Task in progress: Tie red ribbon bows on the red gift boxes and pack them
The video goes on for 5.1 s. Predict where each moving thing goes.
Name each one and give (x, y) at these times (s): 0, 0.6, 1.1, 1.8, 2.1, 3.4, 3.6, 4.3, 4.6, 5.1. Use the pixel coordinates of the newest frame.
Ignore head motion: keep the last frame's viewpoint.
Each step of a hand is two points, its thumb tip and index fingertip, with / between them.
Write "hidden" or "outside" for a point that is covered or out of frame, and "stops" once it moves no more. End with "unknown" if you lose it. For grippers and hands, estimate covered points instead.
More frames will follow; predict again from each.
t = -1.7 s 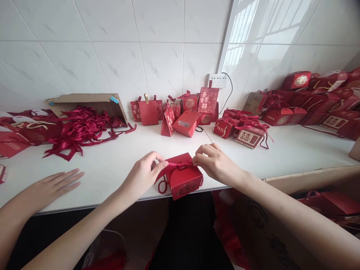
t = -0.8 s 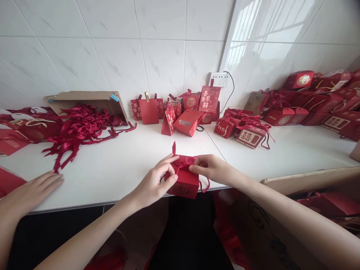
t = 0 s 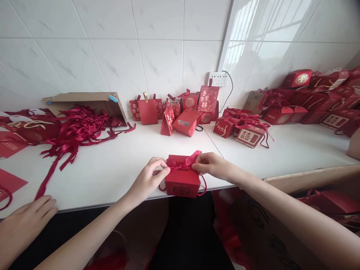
left hand: (169, 167)/(164, 174) (170, 170)/(171, 169) (169, 174)/(185, 170) (185, 168)/(185, 173) (184, 168)/(187, 168) (184, 169)/(189, 169) (183, 168)/(190, 168) (184, 167)/(189, 169) (184, 167)/(189, 168) (183, 166)/(190, 165)
right hand: (189, 166)/(198, 170) (185, 155)/(189, 155) (180, 159)/(187, 161) (198, 163)/(204, 161) (194, 153)/(194, 152) (190, 170)/(194, 172) (192, 175)/(193, 179) (190, 167)/(197, 167) (192, 169)/(197, 167) (197, 164)/(195, 160)

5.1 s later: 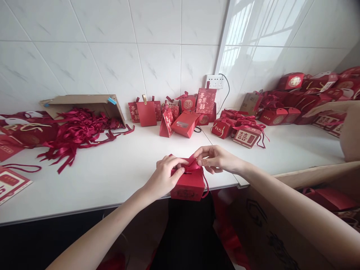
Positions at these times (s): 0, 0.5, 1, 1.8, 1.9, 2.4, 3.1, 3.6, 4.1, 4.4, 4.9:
red gift box with ribbon bow and cord handle: (188, 181) (188, 181) (189, 181) (188, 180) (187, 179) (187, 179) (189, 180) (176, 171) (172, 169) (171, 170) (174, 172)
left hand: (182, 167)/(189, 165) (182, 168)/(188, 167) (182, 169)/(184, 171) (180, 167)/(180, 163) (176, 165)/(174, 163) (174, 166)/(164, 175) (181, 179)/(171, 169) (165, 163)/(166, 157) (167, 172)/(165, 173) (167, 176)/(168, 181) (170, 157)/(171, 161)
right hand: (196, 165)/(194, 161) (196, 164)/(196, 160) (178, 158)/(175, 160) (187, 153)/(199, 160) (192, 168)/(206, 171) (194, 167)/(203, 174) (202, 156)/(203, 160) (196, 175)/(200, 182) (171, 185)/(164, 171) (174, 178)/(164, 176) (183, 179)/(175, 182)

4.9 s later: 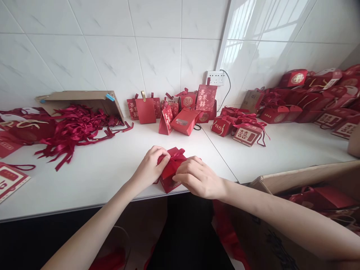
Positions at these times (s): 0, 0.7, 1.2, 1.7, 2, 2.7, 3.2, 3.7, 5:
red gift box with ribbon bow and cord handle: (172, 170) (173, 170) (175, 172) (176, 173) (178, 174) (182, 176) stops
left hand: (169, 155)/(170, 159) (173, 158)/(172, 161) (174, 161)/(174, 163) (177, 164)/(177, 166) (180, 165)/(180, 167) (181, 165)/(180, 166) (181, 165)/(180, 167) (171, 155)/(163, 166) (175, 160)/(172, 169)
right hand: (182, 178)/(173, 180) (176, 177)/(176, 180) (175, 183)/(177, 185) (176, 186)/(176, 190) (176, 188)/(177, 192) (194, 163)/(206, 172) (197, 166)/(209, 172) (181, 155)/(196, 161) (188, 160)/(195, 166)

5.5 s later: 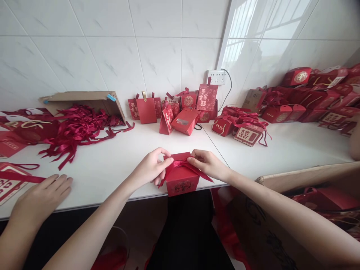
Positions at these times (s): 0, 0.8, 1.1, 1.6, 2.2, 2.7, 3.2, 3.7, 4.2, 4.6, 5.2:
red gift box with ribbon bow and cord handle: (182, 175) (181, 176) (183, 177) (180, 177) (180, 176) (181, 176) (177, 170) (190, 157) (236, 166) (330, 185) outside
left hand: (173, 158)/(168, 163) (168, 164)/(159, 173) (171, 163)/(163, 172) (168, 163)/(165, 168) (181, 163)/(179, 166) (182, 171)/(181, 166) (160, 171)/(160, 150) (180, 171)/(180, 176) (208, 166)/(207, 173) (279, 198)/(288, 194) (290, 203)/(299, 195)
right hand: (187, 158)/(195, 166) (190, 159)/(197, 165) (183, 165)/(181, 158) (187, 178)/(182, 178) (180, 192)/(179, 194) (188, 192)/(187, 186) (188, 185)/(183, 145) (194, 172)/(205, 136) (235, 187)/(274, 140) outside/(324, 178) outside

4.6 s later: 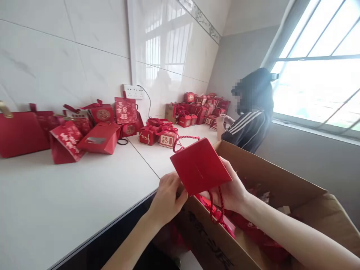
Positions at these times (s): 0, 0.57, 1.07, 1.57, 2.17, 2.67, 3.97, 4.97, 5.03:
red gift box with ribbon bow and cord handle: (200, 167) (219, 172) (233, 175) (249, 186) (253, 191) (255, 196) (278, 210) (263, 226) (260, 234)
left hand: (185, 188)/(189, 182) (190, 189)/(192, 180) outside (220, 186)/(215, 176) (246, 197)/(248, 199) (262, 224)/(268, 229) (236, 247)/(244, 249) (236, 250)/(244, 249) (237, 252)/(244, 250)
right hand: (212, 160)/(197, 164) (233, 165)/(221, 171) (247, 173)/(233, 174) (244, 204)/(268, 176) (250, 210)/(276, 185) (254, 211)/(287, 190) (297, 213)/(283, 206) (267, 240)/(273, 218) (263, 249)/(267, 224)

